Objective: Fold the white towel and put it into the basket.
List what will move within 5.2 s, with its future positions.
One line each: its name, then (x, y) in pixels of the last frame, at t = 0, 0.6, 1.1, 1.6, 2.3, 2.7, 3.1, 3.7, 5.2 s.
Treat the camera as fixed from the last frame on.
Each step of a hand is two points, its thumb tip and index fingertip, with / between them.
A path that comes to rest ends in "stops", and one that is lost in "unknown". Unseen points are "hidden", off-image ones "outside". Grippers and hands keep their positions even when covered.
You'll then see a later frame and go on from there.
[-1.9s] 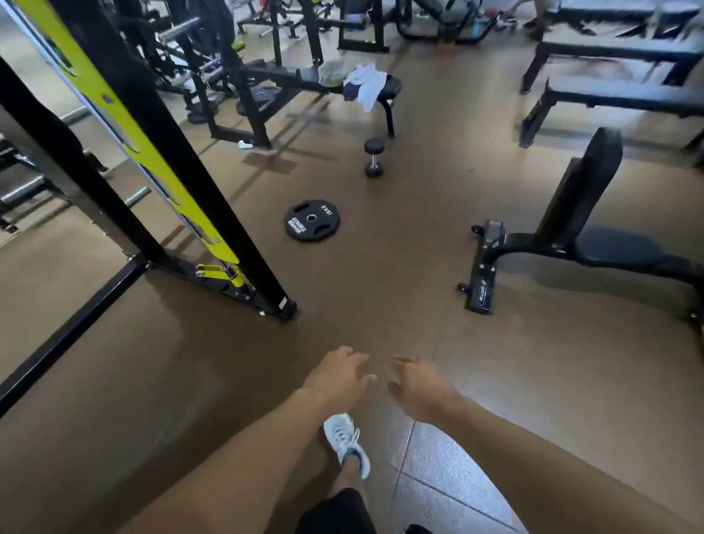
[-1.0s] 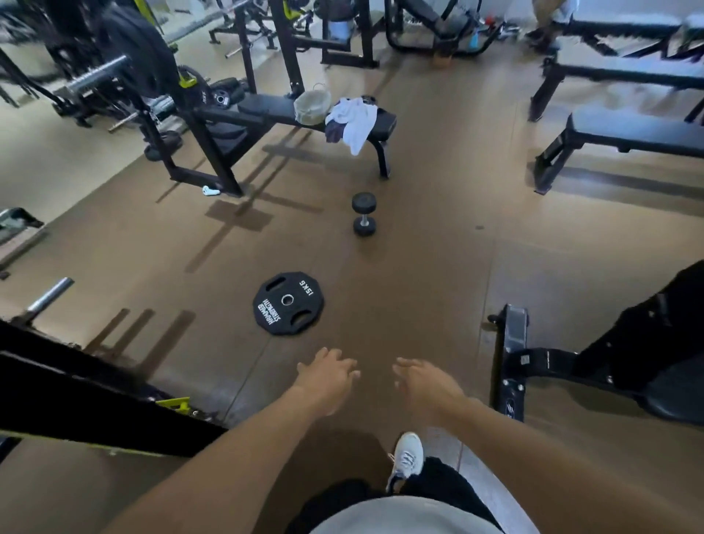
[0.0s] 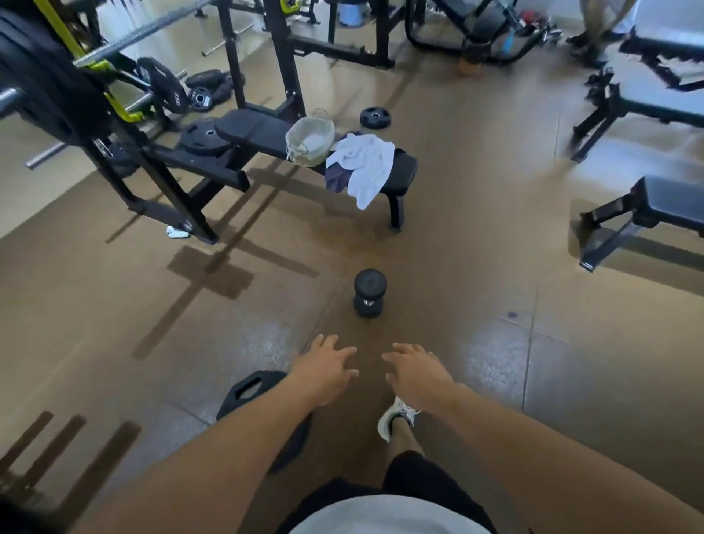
left hand: (355, 368)/(352, 344) (368, 218)/(361, 212) (347, 153)/(343, 152) (362, 121)/(357, 122) (361, 175)/(359, 167) (363, 173)/(360, 166) (362, 179)/(358, 168) (355, 170)/(354, 168) (341, 144)/(341, 147)
right hand: (388, 371)/(383, 351) (391, 220)/(385, 216) (371, 155)/(368, 155) (380, 129)/(376, 131) (366, 170)/(362, 160) (364, 172)/(361, 159) (365, 173)/(362, 160) (358, 158)/(363, 162) (374, 136)/(373, 132)

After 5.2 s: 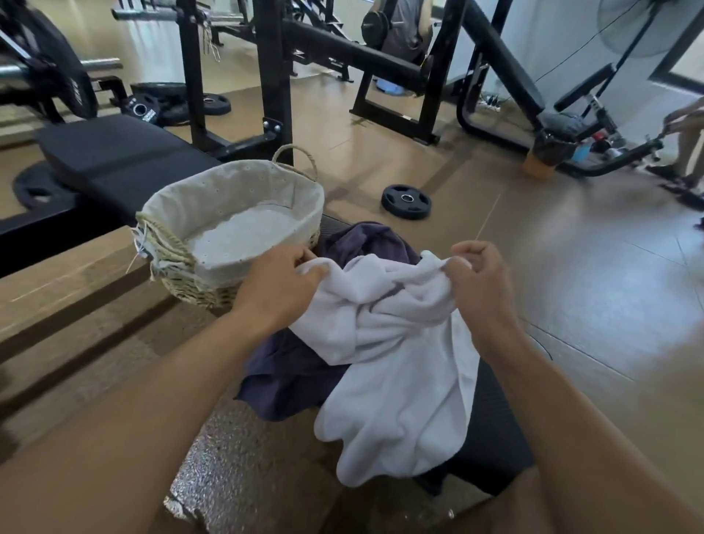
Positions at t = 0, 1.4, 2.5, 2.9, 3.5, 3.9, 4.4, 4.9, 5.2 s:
white towel: (374, 299) (379, 297) (370, 273) (376, 317) (365, 327) (386, 359) (388, 371) (254, 342) (217, 375)
left hand: (323, 262)/(321, 274) (318, 205)/(304, 246) (281, 212)/(281, 222) (294, 261)/(265, 298) (308, 291)/(316, 290) (327, 299)/(347, 289) (348, 314)/(361, 300) (144, 203)/(178, 226) (56, 200)/(92, 220)
right hand: (449, 262)/(450, 251) (456, 233)/(453, 241) (430, 232)/(401, 236) (415, 283)/(416, 266) (348, 308)/(354, 309) (343, 300)/(344, 296) (339, 301)/(347, 301) (269, 409)/(322, 371) (306, 366)/(349, 359)

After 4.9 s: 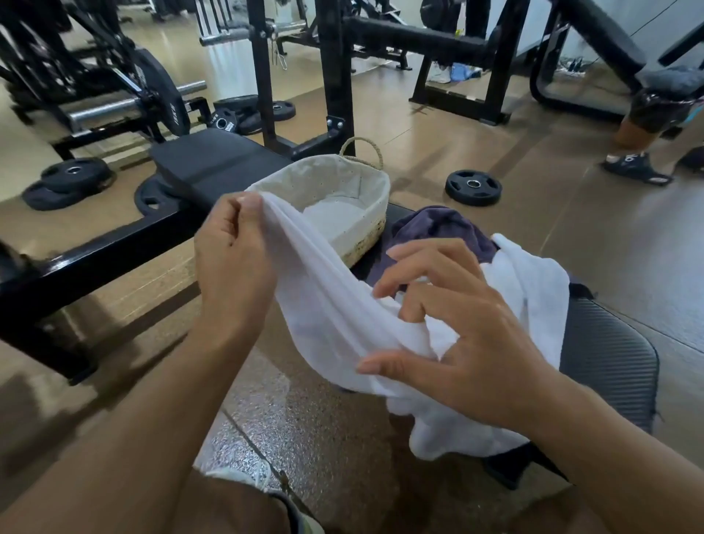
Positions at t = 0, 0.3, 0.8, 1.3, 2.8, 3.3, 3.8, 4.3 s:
white towel: (336, 314) (307, 339) (338, 347) (427, 350) (431, 377) (423, 382) (360, 329) (326, 358)
left hand: (250, 193)/(275, 211) (187, 196)/(211, 210) (203, 305)/(227, 302) (284, 254)/(296, 271) (399, 283)/(408, 286) (392, 305)/(391, 300) (314, 264)/(315, 261) (319, 276)/(323, 288)
right hand: (359, 359)/(402, 333) (388, 327)/(426, 326) (440, 320)/(445, 315) (525, 265)/(525, 284) (412, 292)/(417, 284) (405, 322)/(420, 297) (411, 303)/(437, 290) (358, 408)/(342, 366)

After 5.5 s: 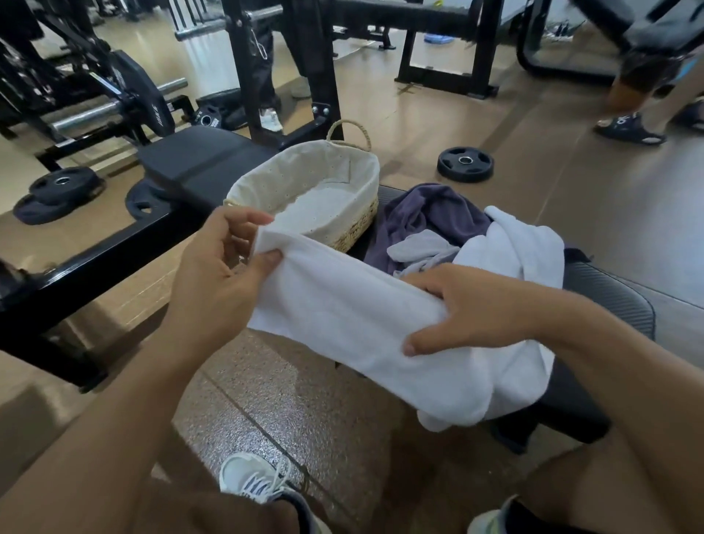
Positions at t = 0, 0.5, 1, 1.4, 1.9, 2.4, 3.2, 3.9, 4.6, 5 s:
white towel: (363, 325) (416, 300) (411, 290) (412, 294) (411, 294) (387, 312) (374, 338) (378, 314) (383, 312) (392, 333)
left hand: (279, 250)/(275, 225) (318, 266)/(314, 262) (316, 260)/(308, 249) (318, 257)/(311, 256) (317, 254)/(308, 259) (339, 238)/(330, 249) (376, 269)/(376, 269) (350, 314)/(376, 250) (377, 307)/(371, 282) (385, 307)/(359, 290)
right hand: (398, 345)/(398, 323) (491, 278)/(500, 264) (498, 256)/(504, 244) (496, 253)/(514, 254) (486, 264)/(499, 267) (418, 248)/(440, 252) (388, 269)/(396, 266) (396, 322)/(406, 291) (399, 316)/(402, 285) (407, 322)/(403, 293)

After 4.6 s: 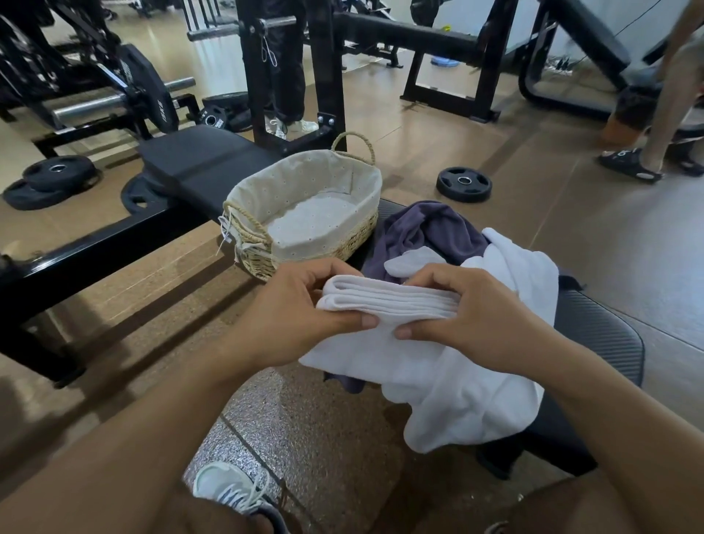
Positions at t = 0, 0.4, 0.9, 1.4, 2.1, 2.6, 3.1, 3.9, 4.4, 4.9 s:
white towel: (380, 328) (387, 351) (415, 312) (407, 281) (405, 300) (405, 284) (404, 303) (412, 306) (405, 308) (387, 293)
left hand: (374, 323)/(369, 297) (381, 323)/(356, 303) (388, 287)/(392, 270) (365, 270)/(372, 257) (378, 324)/(384, 270) (387, 313)/(378, 251) (398, 324)/(395, 279) (399, 327)/(397, 283) (400, 303)/(391, 286) (347, 232)/(327, 216)
right hand: (395, 333)/(400, 302) (402, 340)/(400, 310) (443, 308)/(434, 274) (441, 262)/(428, 252) (430, 322)/(420, 280) (429, 290)/(420, 257) (418, 344)/(407, 268) (425, 317)/(408, 275) (407, 326)/(393, 274) (394, 295)/(384, 262)

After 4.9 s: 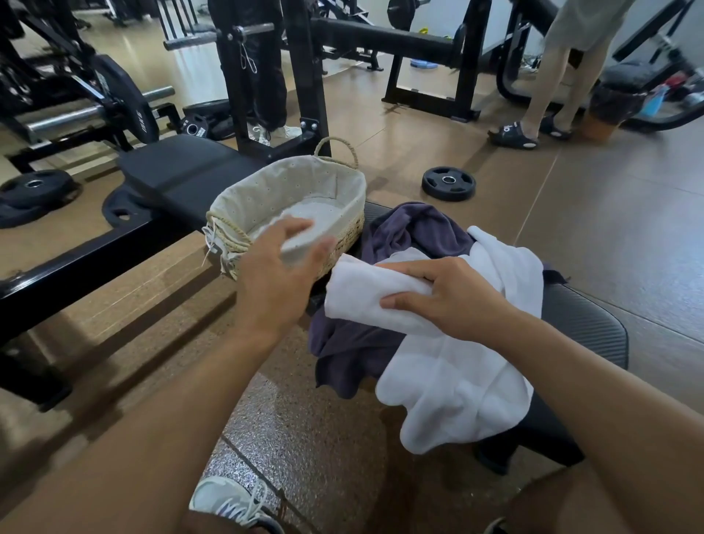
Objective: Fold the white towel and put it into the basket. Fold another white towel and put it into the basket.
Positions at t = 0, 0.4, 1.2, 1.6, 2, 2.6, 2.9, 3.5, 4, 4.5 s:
white towel: (376, 297) (340, 254) (262, 230) (261, 228) (269, 229) stops
white towel: (462, 374) (462, 374) (462, 374) (462, 374) (462, 374) (465, 364) (484, 372) (484, 332) (521, 453) (433, 359)
left hand: (333, 238)/(313, 223) (237, 229)/(220, 220) (266, 251)/(204, 212) (267, 253)/(204, 212) (268, 252)/(200, 204) (427, 286)/(426, 266) (465, 284)/(457, 272) (440, 273)/(437, 246) (514, 429)/(511, 331) (363, 265)/(332, 280)
right hand: (384, 298)/(372, 267) (355, 248)/(347, 227) (273, 224)/(287, 234) (286, 227)/(250, 208) (300, 205)/(268, 192) (447, 270)/(455, 268) (467, 259)/(464, 263) (581, 228)/(581, 226) (516, 368)/(494, 378) (523, 330)/(539, 340)

